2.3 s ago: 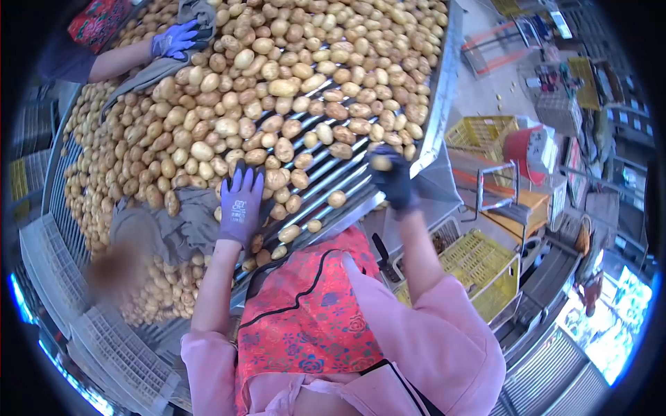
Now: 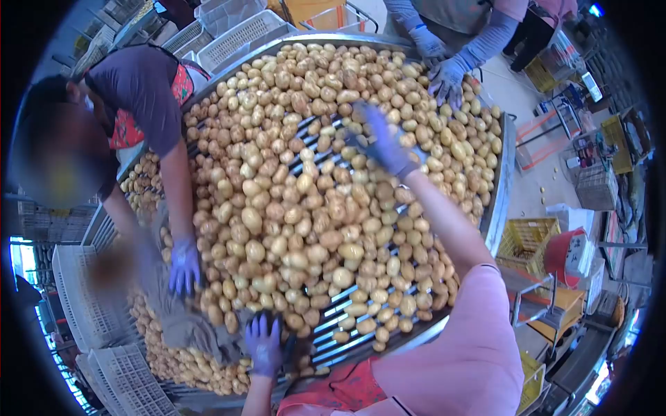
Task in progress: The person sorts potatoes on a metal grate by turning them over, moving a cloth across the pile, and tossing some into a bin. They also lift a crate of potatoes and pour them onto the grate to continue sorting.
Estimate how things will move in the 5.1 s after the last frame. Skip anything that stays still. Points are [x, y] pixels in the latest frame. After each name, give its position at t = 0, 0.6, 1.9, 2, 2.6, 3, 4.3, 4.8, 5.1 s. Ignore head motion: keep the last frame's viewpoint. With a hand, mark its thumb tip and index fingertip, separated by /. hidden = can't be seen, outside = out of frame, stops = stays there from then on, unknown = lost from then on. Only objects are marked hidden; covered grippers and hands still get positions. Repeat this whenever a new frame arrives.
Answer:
left hand: [293, 338]/[280, 321] [289, 338]/[277, 327] [350, 251]/[351, 228] [354, 263]/[357, 242] [361, 290]/[362, 270] [322, 210]/[322, 203] [357, 319]/[357, 286] [360, 321]/[362, 304] [348, 345]/[346, 330]
right hand: [352, 138]/[358, 109] [259, 129]/[259, 118] [328, 145]/[327, 142] [331, 146]/[331, 143] [332, 159]/[328, 156] [349, 210]/[336, 191] [534, 307]/[533, 306] [407, 215]/[424, 191] [347, 181]/[347, 180]

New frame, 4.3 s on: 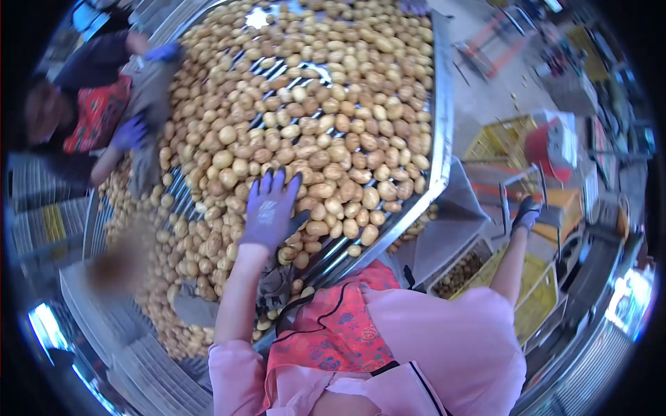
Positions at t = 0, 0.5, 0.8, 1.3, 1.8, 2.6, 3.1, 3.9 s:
left hand: [308, 210]/[298, 174] [317, 216]/[315, 198] [312, 246]/[307, 232] [269, 133]/[267, 116] [276, 117]/[265, 110] [314, 211]/[299, 170] [359, 208]/[370, 189] [226, 104]/[211, 93]
right hand: [520, 192]/[520, 193] [343, 108]/[353, 83] [276, 93]/[277, 92] [391, 168]/[393, 154] [389, 195]/[391, 173] [347, 212]/[341, 187] [434, 201]/[449, 184] [233, 70]/[231, 67]

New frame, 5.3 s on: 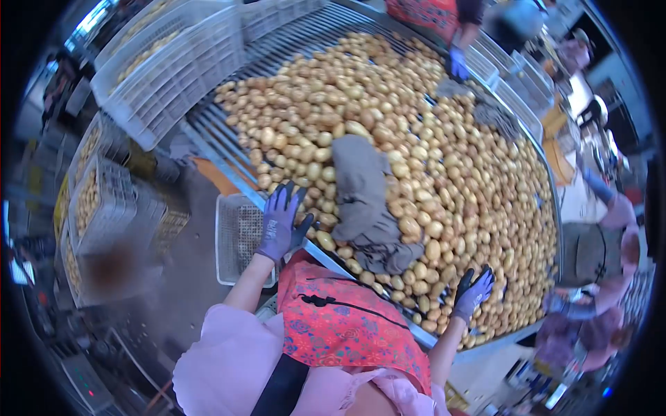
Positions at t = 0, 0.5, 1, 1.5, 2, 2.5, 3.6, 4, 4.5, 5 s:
white plastic crate: [172, 71] [172, 71] [168, 72] [153, 72] [169, 76] [168, 68] [196, 88] [250, 77] [394, 98] [522, 196]
left hand: [310, 217]/[301, 190] [113, 139]/[116, 137] [93, 85]/[101, 94] [87, 92]/[99, 90] [132, 133]/[136, 129] [156, 149]/[160, 142] [155, 165]/[152, 164] [157, 153]/[151, 151] [305, 121]/[261, 97] [560, 279]/[583, 260]
right hand: [473, 271]/[487, 266] [166, 101]/[164, 69] [117, 100]/[120, 101] [99, 107]/[107, 101] [107, 106]/[108, 101] [115, 97]/[116, 95] [114, 137]/[117, 133] [269, 128]/[264, 110] [459, 193]/[460, 175] [542, 240]/[538, 236]

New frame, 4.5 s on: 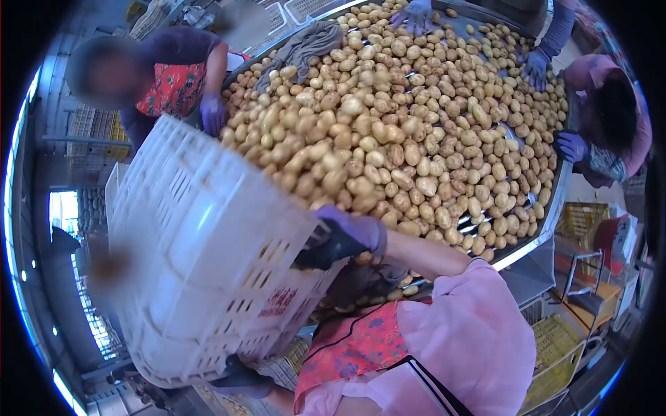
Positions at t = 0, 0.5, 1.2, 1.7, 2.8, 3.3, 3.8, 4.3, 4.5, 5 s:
white plastic crate: [219, 255] [401, 124] [409, 27] [365, 73] [264, 413] [310, 361] [295, 364] [316, 379] hidden hidden
left hand: [216, 351]/[199, 361] [492, 236]/[512, 149] outside [256, 179]/[202, 167] outside [320, 400]/[320, 389] [301, 377]/[299, 376] [353, 313]/[327, 295] [375, 297]/[355, 275] [434, 202]/[444, 177]
right hand: [305, 264]/[292, 246] [464, 87]/[456, 89] [479, 61]/[477, 62] [496, 98]/[494, 97] [251, 363]/[243, 352] [318, 343]/[320, 327] [309, 369]/[307, 363] [428, 313]/[439, 297] [474, 282]/[487, 268] [478, 140]/[477, 127]

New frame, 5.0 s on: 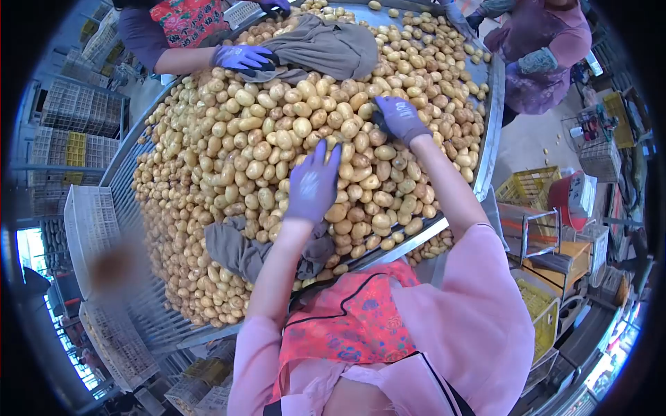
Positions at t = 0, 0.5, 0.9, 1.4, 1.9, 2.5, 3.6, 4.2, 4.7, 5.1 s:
small yellow potato: hidden hidden hidden [379, 199] [470, 319] hidden hidden hidden hidden hidden
left hand: [331, 173]/[336, 147] [299, 194]/[299, 185] [280, 156]/[276, 147] [326, 136]/[325, 120] [318, 164]/[303, 151] [296, 130]/[291, 124] [362, 172]/[355, 148] [365, 159]/[358, 147] [363, 110]/[356, 91] [327, 144]/[321, 125]
right hand: [381, 112]/[378, 100] [330, 147]/[331, 138] [312, 153]/[309, 147] [392, 177]/[368, 168] [472, 306]/[472, 303] [364, 113]/[366, 104] [393, 46]/[399, 41] [394, 133]/[405, 111] [422, 95]/[430, 82] [385, 66]/[379, 63]

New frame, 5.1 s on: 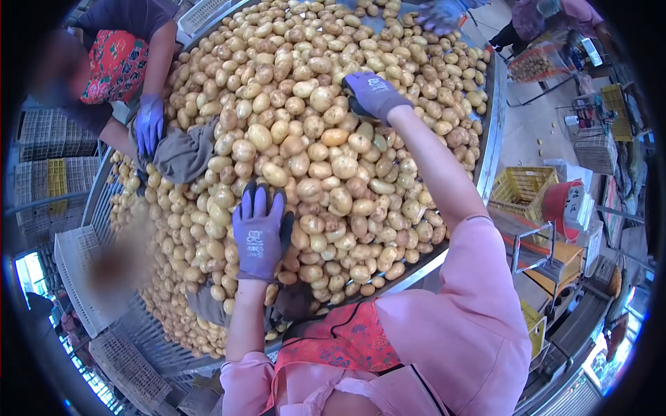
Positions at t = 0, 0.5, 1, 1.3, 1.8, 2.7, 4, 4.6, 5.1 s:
left hand: [288, 216]/[278, 195] [281, 272]/[268, 256] [257, 228]/[243, 212] [259, 208]/[251, 190] [258, 256]/[222, 232] [311, 253]/[298, 224] [379, 254]/[380, 226] [371, 139]/[362, 110] [393, 213]/[397, 187]
right hand: [359, 88]/[352, 82] [371, 224]/[372, 215] [372, 164]/[372, 165] [323, 150]/[322, 136] [263, 224]/[252, 202] [437, 219]/[440, 214] [424, 185]/[448, 171] [423, 102]/[436, 97] [309, 73]/[315, 60]

